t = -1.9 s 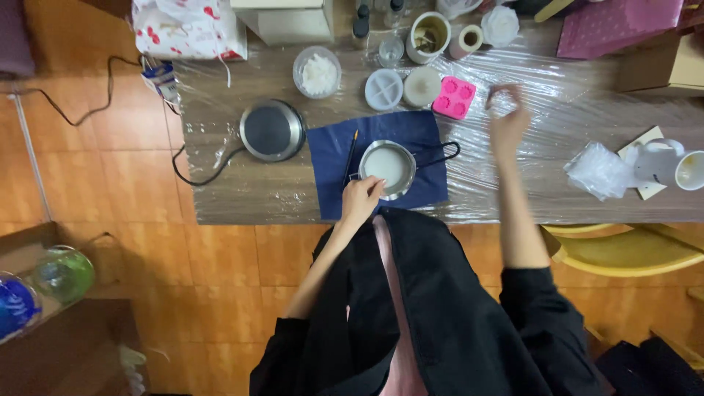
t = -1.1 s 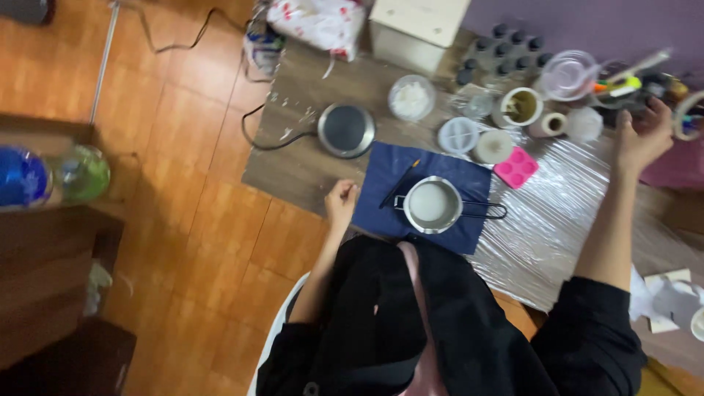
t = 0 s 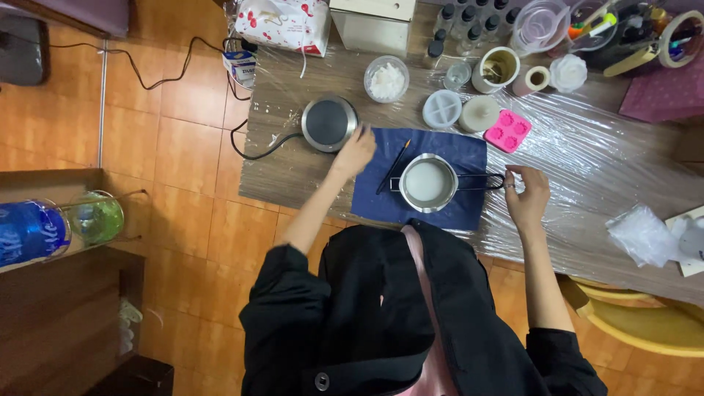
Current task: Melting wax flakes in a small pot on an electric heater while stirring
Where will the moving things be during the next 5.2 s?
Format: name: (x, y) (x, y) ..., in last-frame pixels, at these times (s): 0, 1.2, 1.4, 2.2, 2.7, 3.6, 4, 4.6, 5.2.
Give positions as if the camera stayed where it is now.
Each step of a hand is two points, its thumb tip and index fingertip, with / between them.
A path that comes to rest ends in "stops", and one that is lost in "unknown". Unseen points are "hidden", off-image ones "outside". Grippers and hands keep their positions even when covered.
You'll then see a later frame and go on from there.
round electric heater: (329, 123) (324, 112) (319, 119) stops
left hand: (369, 148)/(369, 140) (283, 104)/(295, 113) (282, 105)/(293, 112) (292, 101)/(294, 106) (289, 106)/(296, 107) (288, 109)/(297, 112) (286, 111)/(295, 111) (284, 116)/(292, 119) (269, 110)/(290, 118)
right hand: (506, 172)/(506, 169) (347, 124)/(354, 121) (342, 129)/(351, 123) (348, 136)/(351, 133) (356, 126)/(359, 125) (364, 126)/(364, 126) (364, 128)/(361, 132) (368, 112)/(362, 107) (333, 96)/(345, 105)

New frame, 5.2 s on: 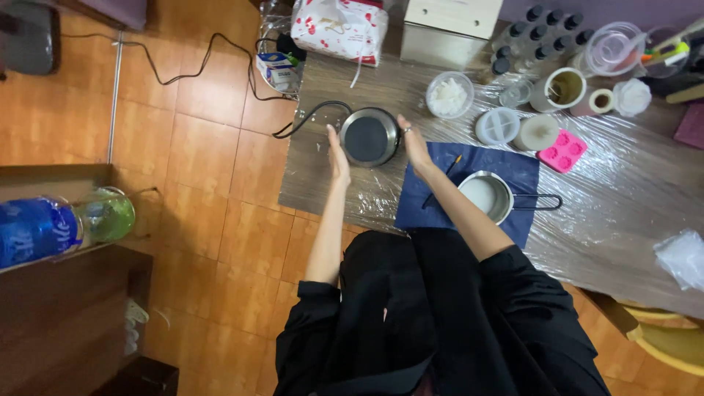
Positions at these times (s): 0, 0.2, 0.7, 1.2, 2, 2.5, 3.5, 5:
small steel pot with black handle: (485, 197) (485, 197) (485, 197) (468, 198) (371, 132) (366, 132) (406, 185) (437, 185)
left hand: (328, 123)/(339, 130) (336, 112)/(347, 120) (318, 136)/(331, 134) (357, 165)/(372, 186) (323, 134)/(325, 123) (320, 212)/(322, 205) (387, 157)/(406, 158) (418, 165)/(437, 168)
right hand: (395, 111)/(399, 119) (399, 127)/(400, 132) (467, 167)/(467, 165) (496, 196)/(505, 194) (402, 132)/(408, 134) (468, 241)/(469, 244) (443, 229)/(455, 214) (486, 230)/(492, 214)

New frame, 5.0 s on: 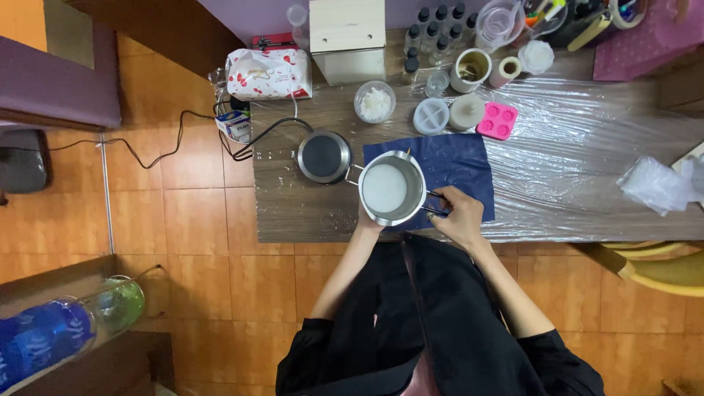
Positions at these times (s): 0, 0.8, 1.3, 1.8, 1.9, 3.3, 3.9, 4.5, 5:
small steel pot with black handle: (392, 188) (403, 169) (430, 166) (428, 176) (424, 177) (421, 181) (392, 155) (387, 132) (418, 101)
white tissue sheet: hidden hidden (279, 79) (253, 66) (248, 69) (287, 189) (386, 216) (380, 209) (386, 188)
left hand: (365, 175)/(384, 173) (368, 158)/(386, 153) (292, 81)/(283, 85) (261, 51)/(256, 49) (252, 52)/(257, 60) (290, 203)/(276, 194) (374, 222)/(380, 209) (363, 219)/(369, 196) (364, 214)/(363, 207)
right hand: (434, 215)/(433, 198) (422, 191)/(429, 180) (454, 195)/(461, 175) (454, 211)/(462, 191) (452, 213)/(460, 192) (448, 212)/(451, 198) (412, 198)/(422, 187) (409, 183)/(420, 171) (430, 165)/(441, 152)

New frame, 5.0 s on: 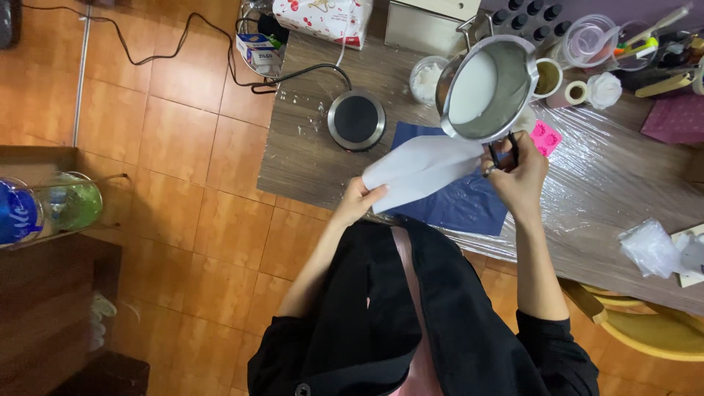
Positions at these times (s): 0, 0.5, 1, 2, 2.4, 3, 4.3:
small steel pot with black handle: (487, 89) (464, 106) (449, 120) (358, 114) stops
white tissue sheet: (420, 169) (355, 149) (347, 139) (346, 146) (348, 150) (383, 98) (383, 98)
left hand: (389, 189)/(389, 181) (332, 167)/(344, 161) (325, 123)/(337, 117) (332, 138)/(318, 131) (333, 142)/(327, 136) (373, 99)/(365, 70) (360, 118)/(368, 69)
right hand: (481, 161)/(500, 152) (472, 174)/(484, 162) (462, 181)/(471, 170) (386, 159)/(394, 146) (383, 159)/(391, 134) (369, 149)/(393, 131) (369, 150)/(392, 137)

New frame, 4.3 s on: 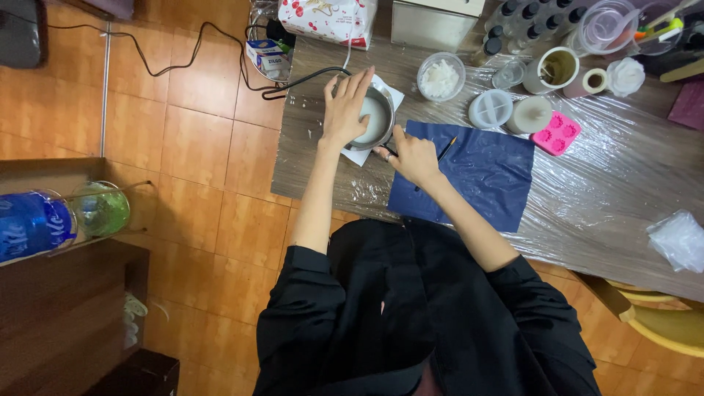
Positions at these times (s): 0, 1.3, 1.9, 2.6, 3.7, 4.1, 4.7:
left hand: (367, 118)/(372, 69) (368, 119)/(374, 74) (376, 106)/(375, 76) (378, 104)/(375, 73) (378, 100)/(375, 72) stops
right hand: (377, 150)/(400, 136) (377, 150)/(399, 137) (376, 151)/(399, 136) (395, 159)/(400, 138) stops

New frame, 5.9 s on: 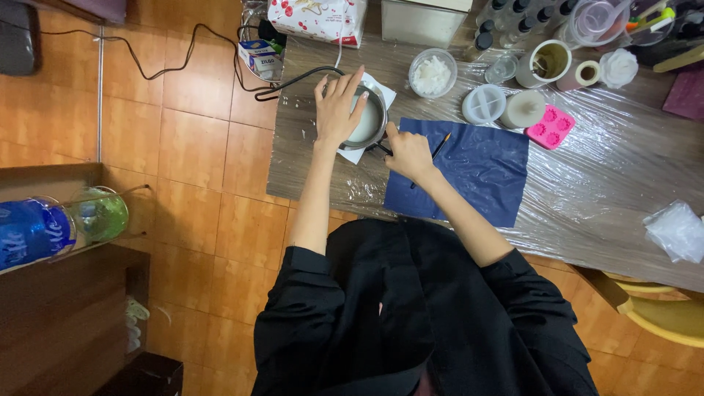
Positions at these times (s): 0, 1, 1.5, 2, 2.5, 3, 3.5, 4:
left hand: (365, 93)/(363, 67) (362, 93)/(358, 67) (362, 93)/(357, 67) (359, 90)/(353, 63) (346, 157)/(333, 141) (367, 148)/(345, 134) (364, 149)/(347, 137) (349, 150)/(338, 145)
right hand: (395, 155)/(394, 136) (396, 151)/(395, 132) (396, 151)/(395, 131) (388, 155)/(392, 136) (399, 155)/(398, 140) (386, 161)/(392, 136) (386, 149)/(390, 124) (373, 170)/(369, 157)

